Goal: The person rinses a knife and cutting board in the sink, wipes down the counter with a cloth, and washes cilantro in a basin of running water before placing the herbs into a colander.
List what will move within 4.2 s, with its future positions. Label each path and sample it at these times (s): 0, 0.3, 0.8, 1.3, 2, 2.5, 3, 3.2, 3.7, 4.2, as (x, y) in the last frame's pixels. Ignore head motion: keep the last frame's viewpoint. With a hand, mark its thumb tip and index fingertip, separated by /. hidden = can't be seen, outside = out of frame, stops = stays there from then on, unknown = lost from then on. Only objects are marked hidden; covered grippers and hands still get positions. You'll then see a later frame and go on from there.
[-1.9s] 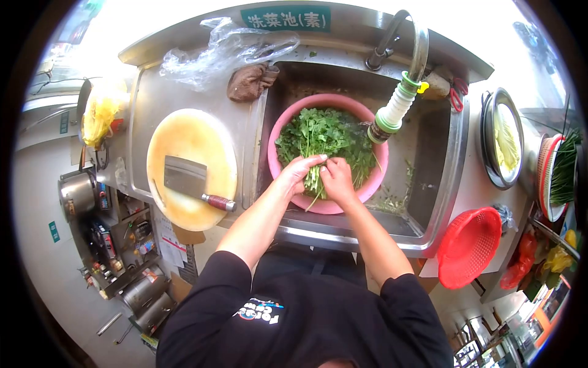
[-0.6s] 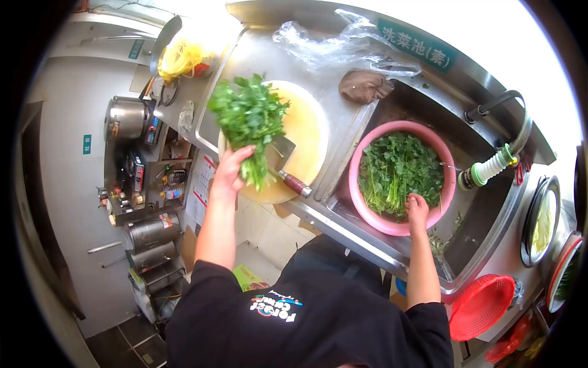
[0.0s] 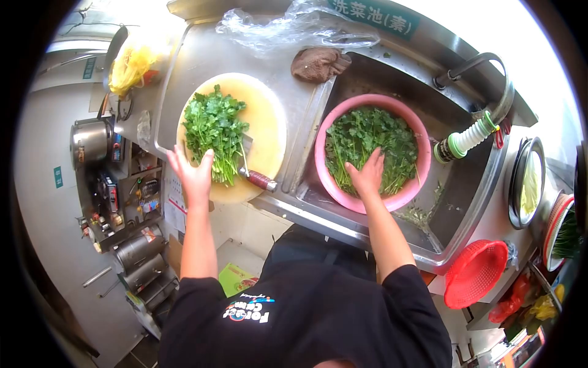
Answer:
left hand: (207, 152)/(176, 143) (334, 179)/(329, 164) (359, 156)/(342, 145) (358, 154)/(345, 142) (360, 156)/(342, 144) (347, 152)/(343, 148) (370, 161)/(371, 147) (365, 161)/(366, 144) (356, 156)/(351, 149) (361, 149)/(359, 149)
right hand: (352, 164)/(381, 150) (379, 160)/(391, 151) (385, 170)/(406, 162) (389, 164)/(413, 159) (374, 164)/(399, 158) (387, 170)/(392, 164) (375, 167)/(382, 155) (388, 172)/(397, 158) (379, 165)/(405, 155) (383, 159)/(387, 157)

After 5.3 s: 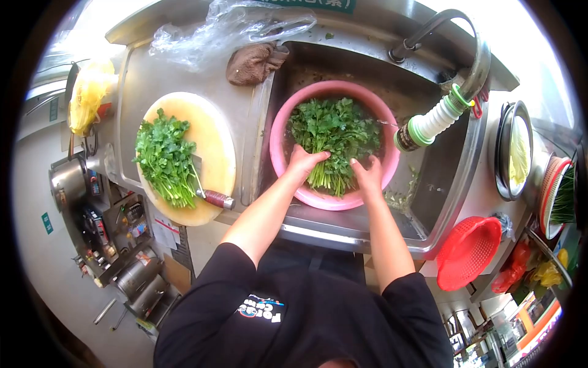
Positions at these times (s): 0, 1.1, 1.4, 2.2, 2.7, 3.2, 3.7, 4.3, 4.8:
large cilantro bunch: (334, 144) (334, 144) (335, 143) (349, 159) (351, 154) (188, 145) (176, 145) (171, 112) (176, 119)
round yellowish cutting board: (187, 158) (187, 158) (187, 158) (187, 158) (187, 158) (187, 158) (187, 158) (175, 136) (174, 138)
left hand: (325, 153)/(315, 142) (329, 149)/(333, 152) (331, 150)/(334, 153) (346, 169)/(351, 167) (346, 174)/(351, 169) (170, 212)/(162, 186) (166, 181)/(154, 177) (154, 138)/(151, 135) (139, 172)/(118, 169)
right hand: (354, 161)/(368, 156) (347, 152)/(333, 158) (333, 157)/(337, 152) (350, 177)/(352, 165) (355, 182)/(361, 168) (204, 201)/(203, 183) (185, 178)/(199, 143) (173, 141)/(185, 111) (342, 149)/(349, 138)

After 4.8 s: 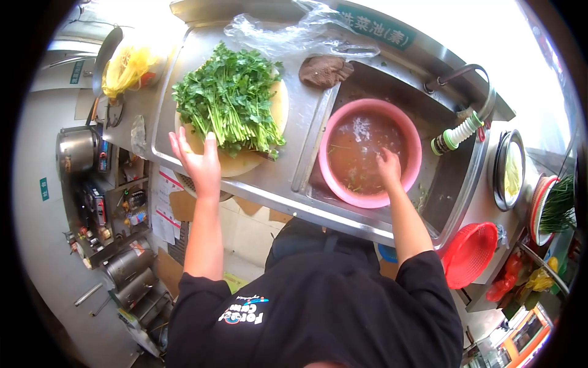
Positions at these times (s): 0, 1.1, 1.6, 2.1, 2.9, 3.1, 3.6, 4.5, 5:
pink plastic basin: (370, 154) (390, 161) (406, 162) (413, 178) (420, 200) (417, 180) (375, 158) (373, 155) (379, 156)
left hand: (210, 134)/(182, 127) (339, 153)/(340, 155) (361, 160)/(355, 161) (362, 180)/(363, 175) (363, 202)/(361, 206) (362, 176)/(361, 175) (333, 175)/(328, 164) (336, 172)/(332, 167) (401, 156)/(404, 161)
right hand: (378, 156)/(383, 147) (430, 179)/(428, 177) (440, 189)/(441, 183) (456, 182)/(453, 186) (485, 185)/(473, 181) (482, 193)/(471, 192) (462, 113)/(467, 100) (393, 150)/(387, 148) (398, 162)/(396, 159)

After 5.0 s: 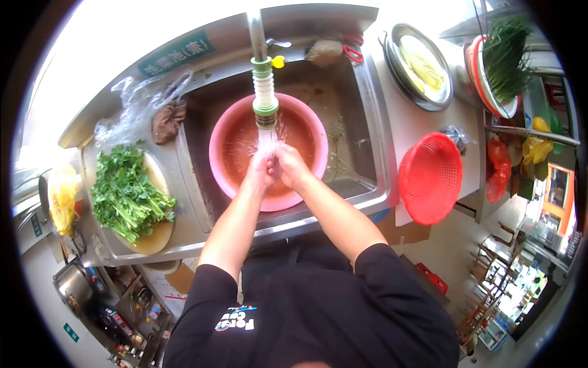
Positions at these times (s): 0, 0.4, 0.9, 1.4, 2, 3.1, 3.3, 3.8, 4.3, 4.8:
red plastic colander: (431, 178) (431, 178) (431, 178) (431, 178) (431, 178) (312, 160) (265, 151) (280, 185) (317, 157) (266, 152)
left hand: (274, 142)/(280, 143) (260, 149)/(267, 147) (251, 159)/(259, 160) (254, 166)/(256, 165) (246, 182)/(242, 179) (239, 167)/(248, 164) (221, 178)/(234, 172) (220, 172)/(241, 164) (256, 139)/(267, 134) (210, 174)/(226, 167)
right hand: (270, 151)/(268, 149) (267, 145)/(262, 144) (258, 155)/(256, 157) (265, 153)/(262, 154) (278, 163)/(277, 159) (299, 211)/(296, 206) (270, 198)/(266, 195) (301, 215)/(293, 207) (367, 145)/(358, 141) (319, 131)/(301, 133)

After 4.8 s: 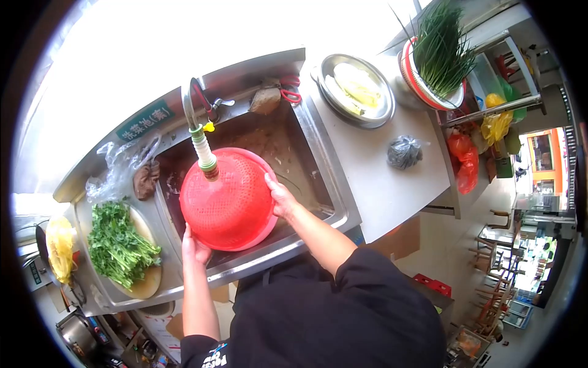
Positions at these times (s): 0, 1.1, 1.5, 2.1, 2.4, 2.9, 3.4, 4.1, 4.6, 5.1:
small cilantro bunch: (107, 250) (107, 250) (107, 250) (107, 250) (107, 250) (107, 250) (107, 250) (111, 264) (97, 277) (76, 294)
red plastic colander: (227, 198) (176, 241) (142, 194) (112, 184) (113, 185) stops
left hand: (186, 222)/(199, 215) (166, 264)/(159, 251) (165, 249)/(155, 238) (135, 209)/(136, 209) (140, 222)/(119, 207) (143, 256)/(131, 250) (147, 277)/(138, 273) (118, 272)/(121, 275) (100, 288)/(101, 279) (87, 311)/(86, 296)
right hand: (267, 173)/(253, 177) (216, 101)/(219, 93) (232, 119)/(229, 114) (251, 145)/(251, 133) (227, 114)/(218, 101) (226, 106)/(211, 87) (232, 124)/(226, 112) (192, 249)/(188, 245) (205, 253)/(201, 248) (172, 260)/(166, 251)

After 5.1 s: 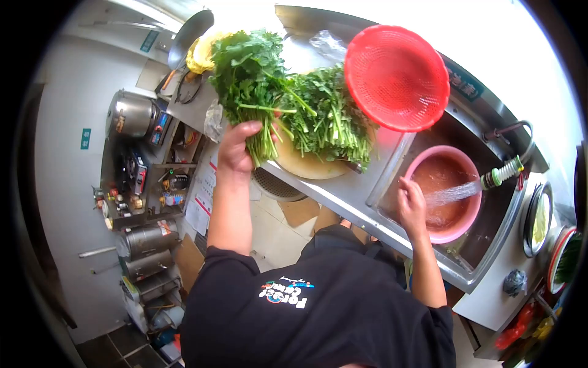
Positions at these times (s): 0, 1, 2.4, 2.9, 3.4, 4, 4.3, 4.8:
small cilantro bunch: (250, 90) (435, 190) (431, 186) (432, 186) (435, 185) (430, 186) (435, 186) (442, 186)
left hand: (255, 122)/(271, 109) (425, 200)/(420, 195) (420, 187)/(418, 184) (421, 184)/(415, 181) (424, 186)/(422, 185) (416, 197)/(415, 193) (435, 194)/(437, 197) (442, 198)/(442, 201)
right hand: (401, 191)/(401, 180) (428, 198)/(432, 193) (434, 193)/(435, 194) (431, 198)/(433, 197) (432, 194)/(432, 195) (422, 198)/(420, 197) (424, 199)/(424, 196) (444, 201)/(438, 199)

